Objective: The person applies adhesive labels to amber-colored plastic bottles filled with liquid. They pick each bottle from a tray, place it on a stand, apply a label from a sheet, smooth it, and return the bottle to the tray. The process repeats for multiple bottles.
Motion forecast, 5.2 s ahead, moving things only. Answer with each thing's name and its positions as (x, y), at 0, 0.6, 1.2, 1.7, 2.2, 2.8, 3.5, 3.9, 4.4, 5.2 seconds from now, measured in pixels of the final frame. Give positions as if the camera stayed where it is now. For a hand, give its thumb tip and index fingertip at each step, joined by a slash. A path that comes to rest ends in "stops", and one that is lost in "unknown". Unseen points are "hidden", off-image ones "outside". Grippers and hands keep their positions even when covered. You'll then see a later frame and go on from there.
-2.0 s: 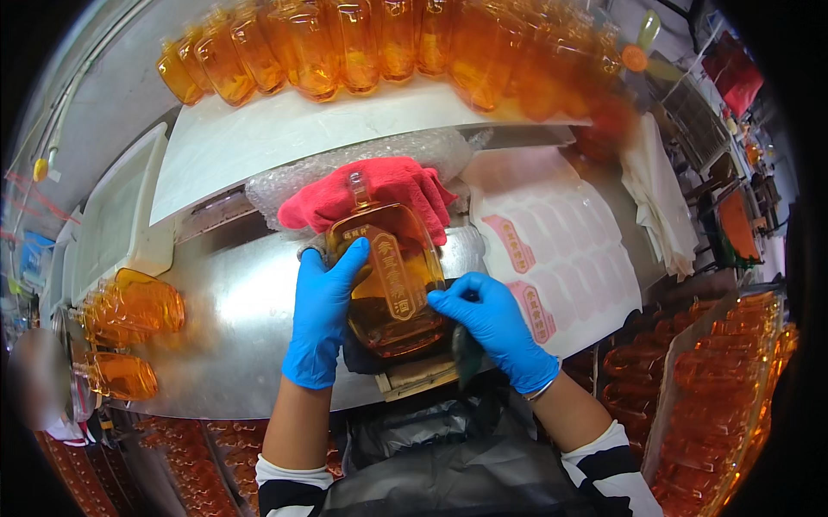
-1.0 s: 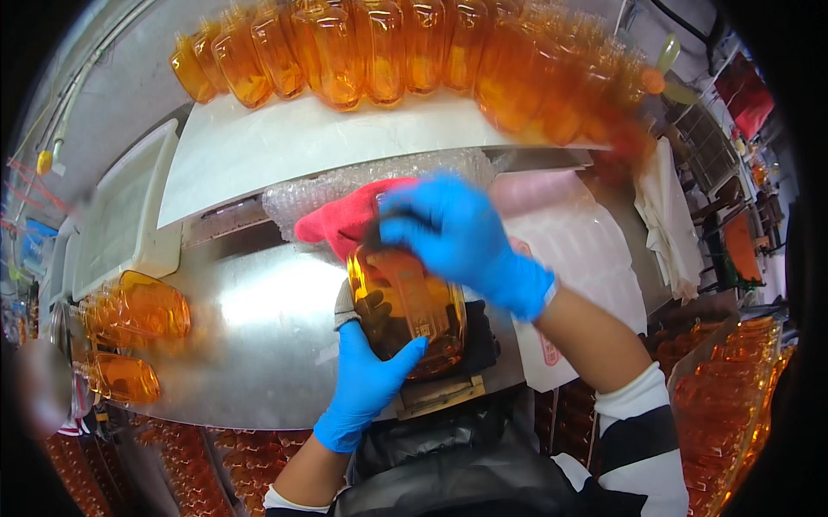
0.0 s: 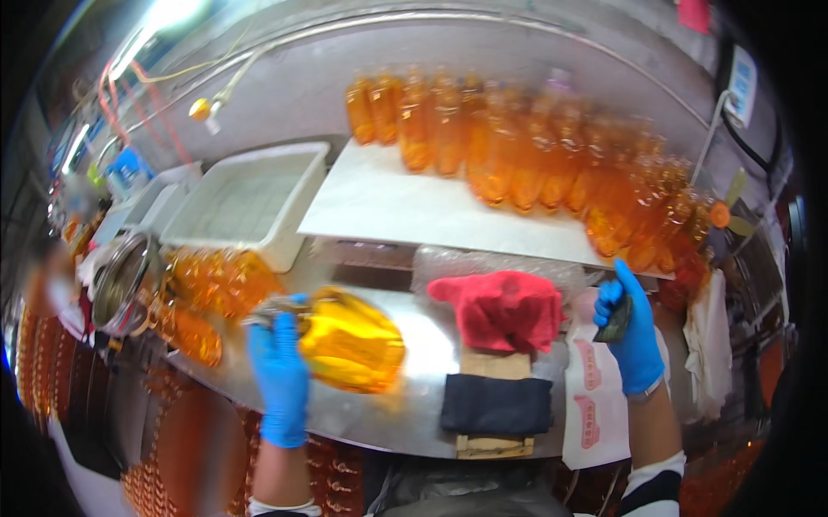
amber bottle: (347, 340) (283, 294) stops
amber bottle: (490, 162) (487, 164) (506, 232) (475, 365) (474, 364) (487, 367) stops
dark green scraper card: (615, 322) (512, 158) (575, 251) (602, 428) hidden hidden (522, 441) (519, 439) (520, 439) (528, 436)
pink and gold label: (589, 364) (589, 364) (589, 364) (593, 360) (609, 440) (582, 454) (503, 369) stops
left hand: (290, 315)/(294, 302) (260, 270)/(238, 263) (454, 289)/(411, 214) (472, 363)/(452, 337) (465, 354)/(458, 335) (470, 346)/(471, 334) (497, 338)/(477, 320) (498, 335)/(476, 318) (496, 331)/(477, 319) (494, 341)/(473, 324)
right hand: (617, 265)/(607, 288) (482, 117)/(502, 119) (525, 177)/(518, 163) (596, 392)/(589, 370) (620, 441)/(630, 444) (590, 452)/(591, 444) (507, 391)/(536, 396) stops

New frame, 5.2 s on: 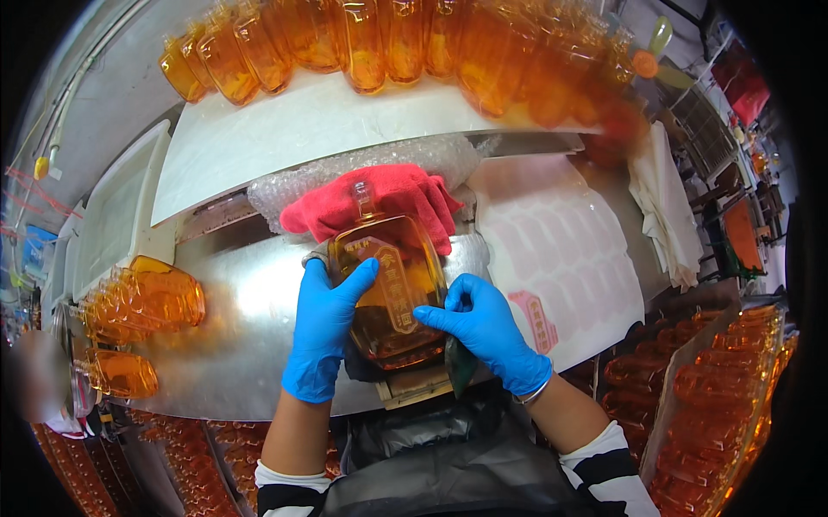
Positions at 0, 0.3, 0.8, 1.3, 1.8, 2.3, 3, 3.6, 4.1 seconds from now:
amber bottle: (389, 291) (390, 291) (394, 294) (416, 298) (168, 388) (142, 376) stops
amber bottle: (264, 52) (264, 52) (264, 52) (264, 52) (264, 52) (275, 57) (373, 286) (364, 292) (385, 285)
dark green scraper card: (461, 366) (492, 284) (366, 199) (557, 242) (314, 100) (285, 35) (562, 333) (524, 364) (480, 396)
pink and gold label: (536, 319) (536, 319) (536, 319) (536, 319) (536, 319) (536, 319) (536, 319) (565, 349) (422, 330)
left hand: (372, 262)/(350, 245) (395, 315)/(341, 259) (386, 325)/(342, 283) (411, 218)/(411, 218) (125, 400)/(124, 390) (113, 377)/(104, 383) (359, 286)/(340, 255) (348, 283)/(335, 254) (348, 291)/(336, 257)
right hand: (420, 312)/(449, 310) (495, 239)/(475, 261) (376, 225)/(369, 211) (588, 208)/(565, 214) (262, 50)/(275, 27) (251, 7)/outside (538, 283)/(520, 259) (575, 349)/(570, 352) (431, 340)/(415, 326)

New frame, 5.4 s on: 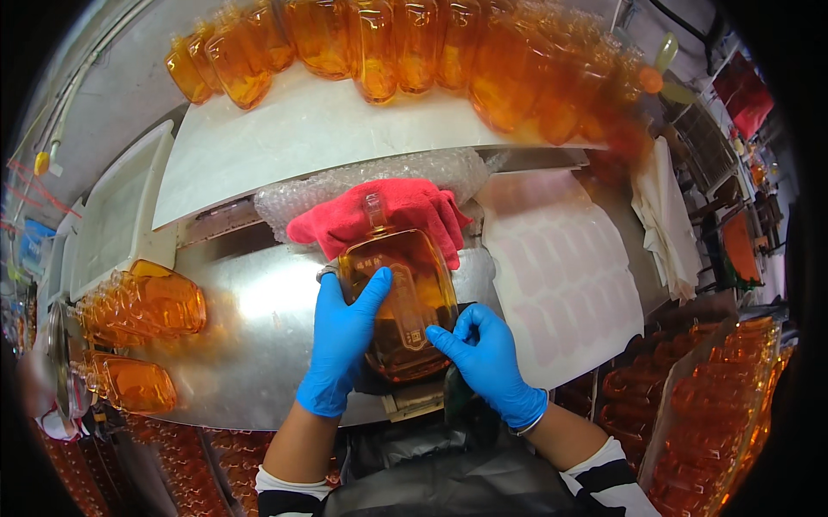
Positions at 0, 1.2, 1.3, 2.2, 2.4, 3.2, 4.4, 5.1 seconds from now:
amber bottle: (400, 305) (399, 300) (398, 301) (400, 303) (401, 302) (397, 301) (240, 377) (155, 368)
dark green scraper card: (459, 397) (468, 377) (487, 353) (394, 301) (381, 170) (424, 352) (381, 204) (257, 64)
pink and gold label: (405, 306) (404, 298) (403, 298) (390, 279) (403, 294) (403, 297) hidden hidden
left hand: (387, 274)/(364, 260) (357, 279)/(351, 261) (374, 303)/(353, 271) (417, 347)/(360, 297) (407, 344)/(360, 294) (320, 219)/(372, 234) (165, 357)/(177, 349) (117, 376)/(109, 378)
right hand: (430, 334)/(460, 340) (467, 299)/(454, 320) (495, 286)/(477, 312) (396, 299)/(399, 280) (385, 194)/(387, 180) (451, 362)/(432, 355) (382, 169)/(369, 165) (206, 41)/(229, 19)

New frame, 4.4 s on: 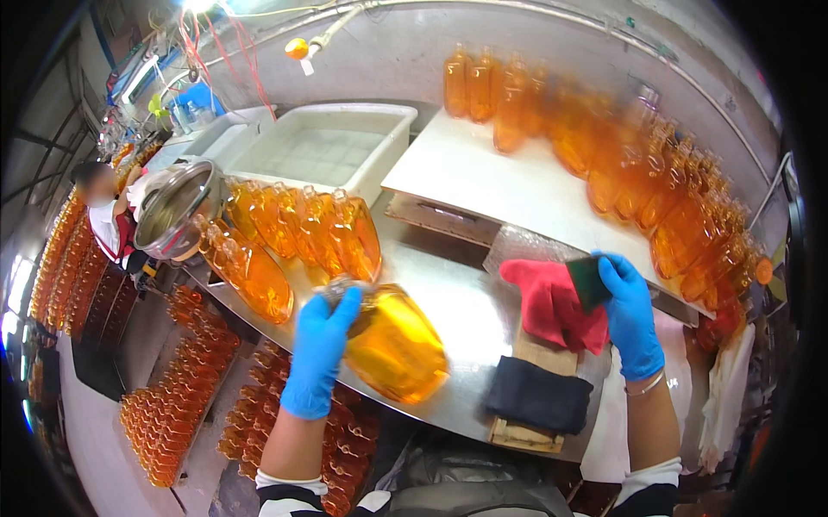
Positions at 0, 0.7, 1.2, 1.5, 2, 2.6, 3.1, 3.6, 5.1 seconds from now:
amber bottle: (392, 344) (296, 287) stops
amber bottle: (511, 111) (501, 111) (507, 129) (546, 339) (522, 347) (518, 345) (521, 349) (520, 352) (541, 355)
dark green scraper card: (587, 282) (524, 127) (551, 155) (636, 315) (666, 358) (684, 390) (714, 379) hidden (579, 416)
pink and gold label: hidden hidden hidden hidden hidden hidden hidden (674, 340) (561, 367)
translucent white backing sheet: (634, 401) (634, 401) (634, 401) (634, 401) (633, 396) (687, 355) (682, 329) (773, 347) (727, 379)
left hand: (352, 288)/(361, 289) (257, 268)/(241, 262) (355, 299)/(343, 262) (548, 327)/(540, 268) (536, 327)/(527, 317) (531, 325)/(523, 314) (531, 327)/(525, 315) (529, 327)/(524, 315) (542, 378)/(527, 320)
right hand: (601, 261)/(591, 254) (498, 82)/(513, 74) (514, 103)/(517, 96) (606, 248)/(596, 230) (587, 484)/(604, 453) (691, 358)/(713, 336) (714, 343)/(718, 337) (770, 378)/(771, 380) (561, 375)/(558, 358)

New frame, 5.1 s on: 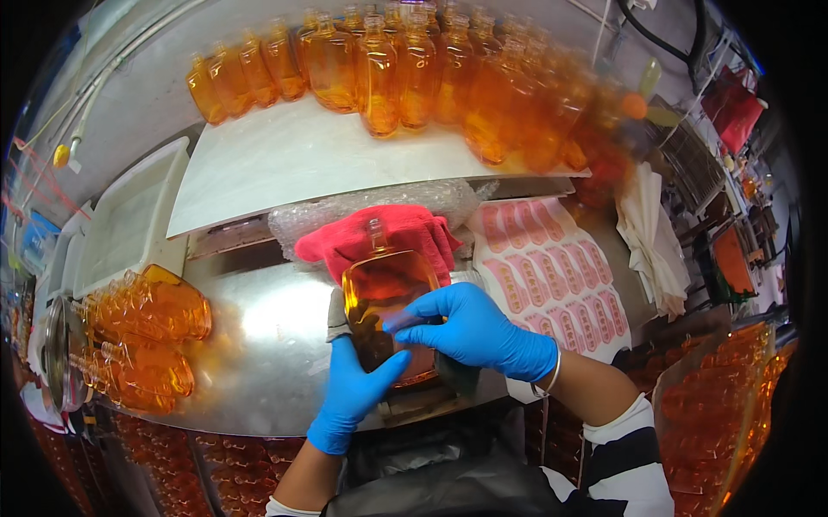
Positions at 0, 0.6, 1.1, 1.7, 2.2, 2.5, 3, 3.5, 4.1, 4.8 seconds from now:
amber bottle: (395, 317) (397, 321) (395, 318) (393, 321) (393, 316) (393, 317) (398, 319) (406, 329) (198, 313) (200, 305)
amber bottle: (378, 84) (378, 84) (378, 84) (378, 84) (378, 84) (378, 84) (378, 84) (378, 84) (383, 94) (377, 325)
dark green scraper card: (457, 374) (451, 396) (444, 392) (448, 393) (486, 335) (474, 301) (393, 217) (509, 267) (402, 79) (528, 252)
pink and gold label: (406, 330) (401, 320) (398, 313) (398, 315) (396, 308) (397, 308) (402, 309) hidden hidden hidden
left hand: (394, 348)/(349, 294) (382, 284)/(362, 273) (396, 294)/(366, 276) (383, 287)/(363, 277) (387, 338)/(357, 293) (407, 349)/(351, 297) (397, 344)/(355, 300) (397, 259)/(397, 254) (165, 283)/(161, 287) (368, 314)/(341, 264)
right hand: (406, 341)/(396, 323) (421, 343)/(454, 346) (418, 340)/(449, 344) (418, 341)/(447, 347) (492, 285)/(475, 307) (488, 278)/(479, 275) (389, 245)/(392, 235) (530, 236)/(510, 239) (369, 33)/(390, 23) (479, 198)/(473, 187)

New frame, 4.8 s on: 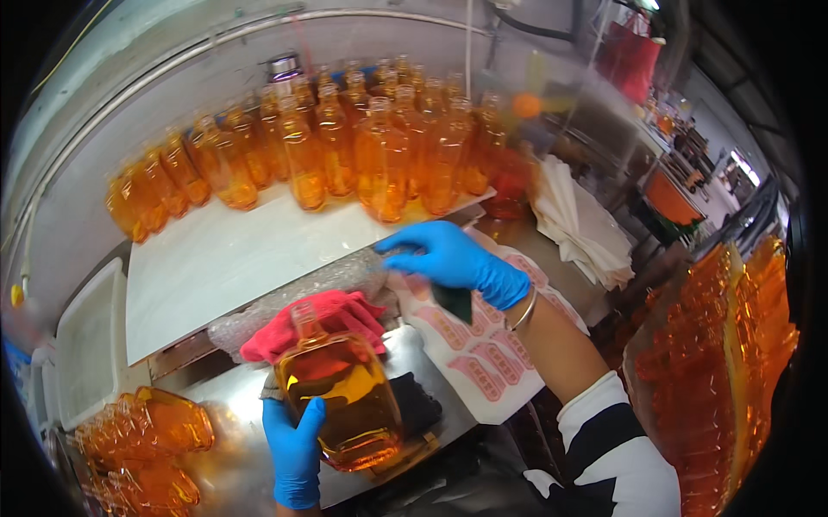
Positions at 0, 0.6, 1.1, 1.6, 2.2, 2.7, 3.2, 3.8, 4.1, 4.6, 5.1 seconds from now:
amber bottle: (340, 399) (343, 398) (354, 391) (355, 387) (354, 391) (352, 393) (354, 388) (355, 390) (357, 395) (360, 386) (254, 464)
dark green scraper card: (453, 300) (485, 259) (493, 317) (463, 373) (419, 443) (422, 443) (420, 349) (374, 381) (316, 344) (451, 381) (467, 262)
pink and gold label: hidden (466, 243) (471, 289) (363, 385) (354, 384) (355, 388) (356, 380) (355, 377) (359, 384) hidden hidden
left hand: (323, 398)/(289, 359) (322, 398)/(304, 382) (325, 391)/(313, 377) (366, 404)/(313, 381) (329, 369)/(311, 360) (328, 369)/(311, 361) (370, 416)/(316, 387) (368, 417)/(323, 391) (371, 420)/(322, 393) (300, 331)/(333, 335) (183, 474)/(184, 464)
right hand: (392, 267)/(386, 255) (465, 243)/(479, 231) (468, 284)/(468, 279) (338, 370)/(348, 353) (378, 406)/(410, 404) (380, 407)/(410, 403) (431, 319)/(414, 325) (377, 378)/(373, 367) (325, 350)/(323, 340) (457, 379)/(447, 372) (438, 204)/(425, 207)

